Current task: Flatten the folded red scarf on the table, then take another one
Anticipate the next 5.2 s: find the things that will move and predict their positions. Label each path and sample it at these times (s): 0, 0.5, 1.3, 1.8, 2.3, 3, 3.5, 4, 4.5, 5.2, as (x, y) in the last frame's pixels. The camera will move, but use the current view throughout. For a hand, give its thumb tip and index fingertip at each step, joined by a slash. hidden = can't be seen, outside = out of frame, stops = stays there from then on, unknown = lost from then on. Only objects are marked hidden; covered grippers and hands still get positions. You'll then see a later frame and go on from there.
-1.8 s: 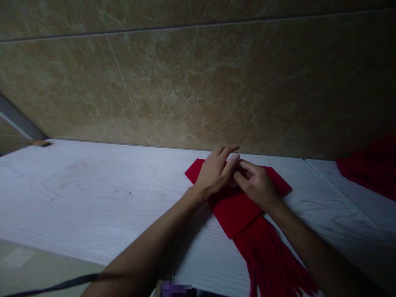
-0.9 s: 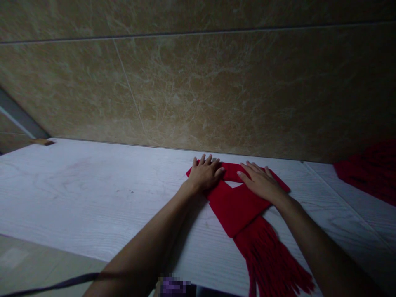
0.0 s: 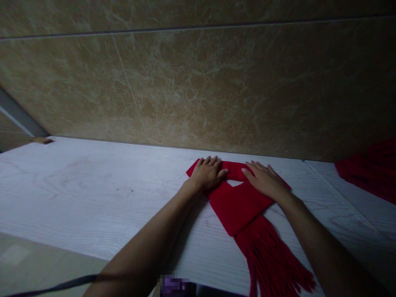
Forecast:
folded red fringed scarf: (239, 210) (239, 210) (239, 209) (239, 208) (239, 211) (234, 206) stops
left hand: (228, 171)/(221, 161) (231, 174)/(225, 162) (223, 163)/(221, 156) (216, 159)/(217, 156) (205, 160)/(198, 163) (202, 151)/(199, 156) (217, 168)/(216, 162) (217, 167)/(217, 161) (215, 164)/(214, 157) (213, 164)/(211, 160)
right hand: (244, 171)/(245, 164) (243, 170)/(244, 163) (249, 166)/(249, 160) (247, 169)/(247, 164) (264, 164)/(268, 172) (269, 159)/(268, 171) (248, 169)/(246, 164) (249, 169)/(247, 164) (253, 166)/(251, 163) (255, 166)/(252, 164)

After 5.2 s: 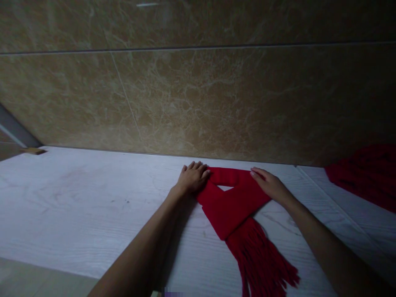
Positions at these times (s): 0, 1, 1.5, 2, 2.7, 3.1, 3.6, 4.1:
folded red fringed scarf: (231, 213) (232, 217) (232, 216) (232, 214) (233, 217) (231, 216) (233, 220) (237, 218)
left hand: (209, 172)/(208, 167) (196, 163)/(190, 171) (193, 155)/(191, 170) (192, 155)/(191, 170) (193, 155)/(191, 170) (193, 153)/(192, 167) (196, 164)/(198, 164) (215, 177)/(214, 169)
right hand: (250, 173)/(247, 170) (256, 169)/(261, 179) (262, 164)/(264, 176) (264, 163)/(267, 176) (263, 162)/(267, 177) (269, 159)/(269, 174) (263, 164)/(260, 168) (244, 180)/(244, 171)

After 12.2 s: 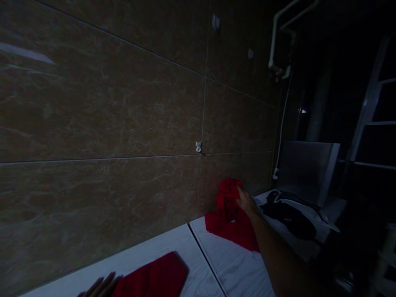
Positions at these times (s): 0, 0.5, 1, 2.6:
crumpled red scarf: (231, 190) (258, 157) (215, 133) outside
crumpled red fringed scarf: (225, 206) (241, 184) (191, 170) hidden
right hand: (232, 198)/(235, 191) (252, 165)/(260, 162) (207, 147)/(211, 143) outside

